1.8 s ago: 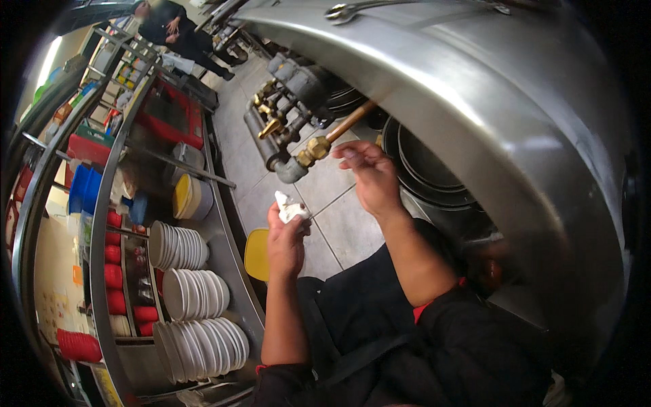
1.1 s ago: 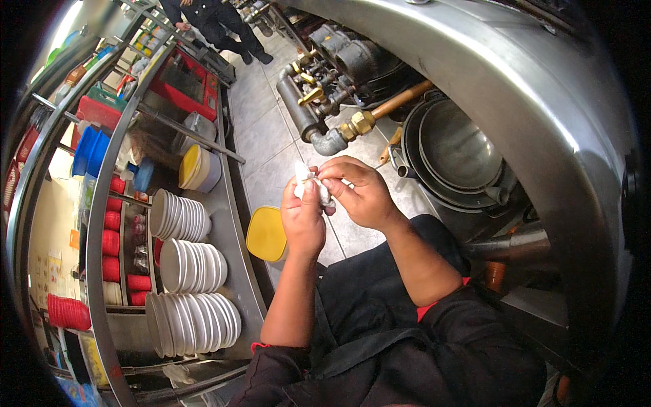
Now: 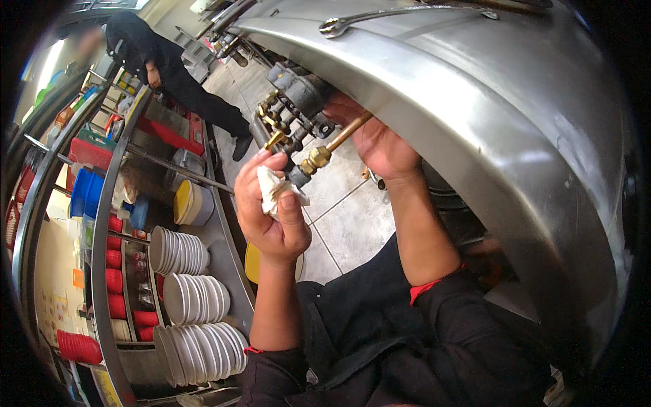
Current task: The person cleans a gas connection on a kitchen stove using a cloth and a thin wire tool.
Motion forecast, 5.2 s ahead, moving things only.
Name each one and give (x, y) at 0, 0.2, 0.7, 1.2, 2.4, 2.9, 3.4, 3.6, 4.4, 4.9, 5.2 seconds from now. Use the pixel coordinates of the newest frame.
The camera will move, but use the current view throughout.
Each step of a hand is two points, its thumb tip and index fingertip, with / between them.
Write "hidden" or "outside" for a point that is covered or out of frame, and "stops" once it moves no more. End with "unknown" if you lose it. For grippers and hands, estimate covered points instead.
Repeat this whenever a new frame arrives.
right hand: (406, 93)/(353, 78) (405, 94)/(352, 77) (402, 93)/(360, 79) (410, 99)/(382, 81) (391, 108)/(377, 89) (381, 111)/(372, 92) (335, 118)/(327, 100) (335, 114)/(327, 97) (334, 113)/(329, 95) (333, 114)/(327, 102) (349, 105)/(345, 86)

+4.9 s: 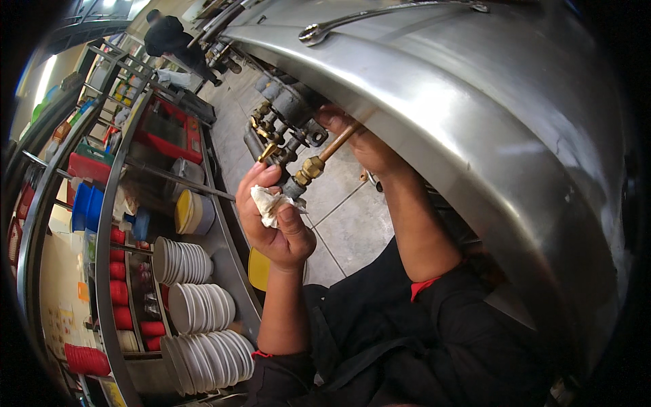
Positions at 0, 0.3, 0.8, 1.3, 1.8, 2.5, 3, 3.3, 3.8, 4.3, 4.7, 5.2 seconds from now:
crumpled white cloth: (270, 205) (269, 205) (269, 203) (268, 204) (267, 203) (292, 223) (289, 224) (275, 221) (252, 189) (266, 189) stops
left hand: (287, 207)/(268, 182) (288, 206)/(271, 184) (288, 206)/(272, 185) (287, 206)/(270, 183) (286, 206)/(268, 184) (291, 226)/(287, 209) (283, 220)/(287, 213) (270, 219)/(276, 215) (256, 200)/(249, 178) (267, 197)/(267, 173) (268, 197)/(262, 177) (268, 195)/(262, 175)
right hand: (327, 119)/(320, 107) (341, 109)/(337, 90) (388, 100)/(380, 79) (381, 104)/(344, 81) (379, 106)/(344, 89) (309, 213)/(304, 208) (308, 219)/(304, 214) (324, 195)/(320, 195) (389, 130)/(372, 107) (401, 95)/(341, 84) (399, 102)/(343, 90) (434, 105)/(394, 82)

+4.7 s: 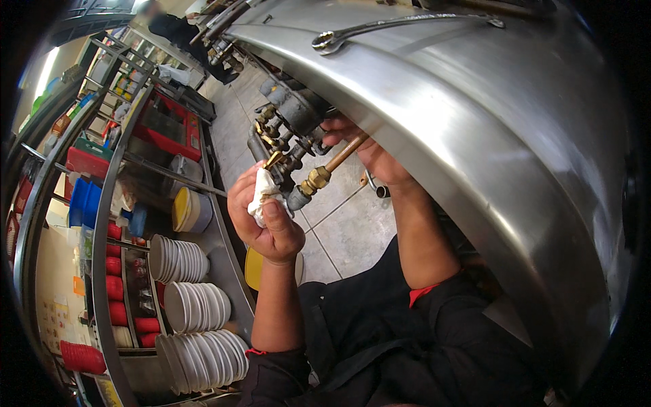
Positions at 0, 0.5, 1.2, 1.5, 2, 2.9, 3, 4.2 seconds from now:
right hand: (405, 110)/(349, 95) (439, 113)/(400, 88) (433, 114)/(401, 89) (431, 115)/(401, 90) (425, 115)/(400, 90) (415, 115)/(398, 91) (415, 115)/(398, 91) (326, 137)/(316, 114)

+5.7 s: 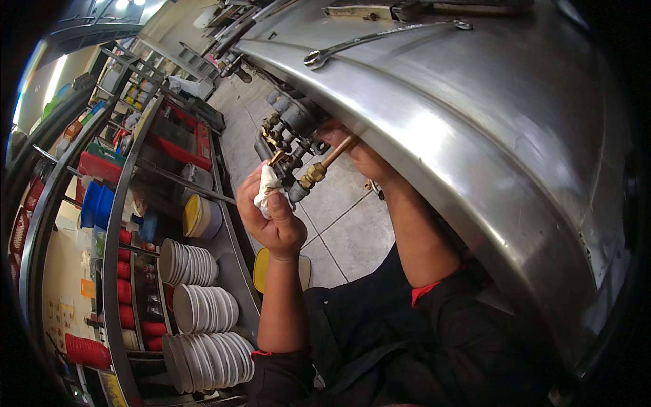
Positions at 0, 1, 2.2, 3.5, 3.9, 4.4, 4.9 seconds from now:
crumpled white cloth: (270, 187) (266, 186) (305, 224) (314, 220) (286, 222) (284, 205) (281, 203)
thin wire tool: hidden hidden (315, 210) (331, 194) hidden hidden hidden
left hand: (273, 193)/(267, 180) (271, 190)/(263, 175) (308, 213)/(310, 205) (317, 208)/(320, 203) (284, 206)/(290, 197) (284, 204)/(282, 194) (283, 203)/(282, 193)
right hand: (330, 132)/(325, 121) (369, 113)/(365, 105) (322, 217)/(320, 212) (335, 201)/(332, 194) (357, 175)/(349, 171) (395, 115)/(351, 99) (383, 114)/(342, 100)

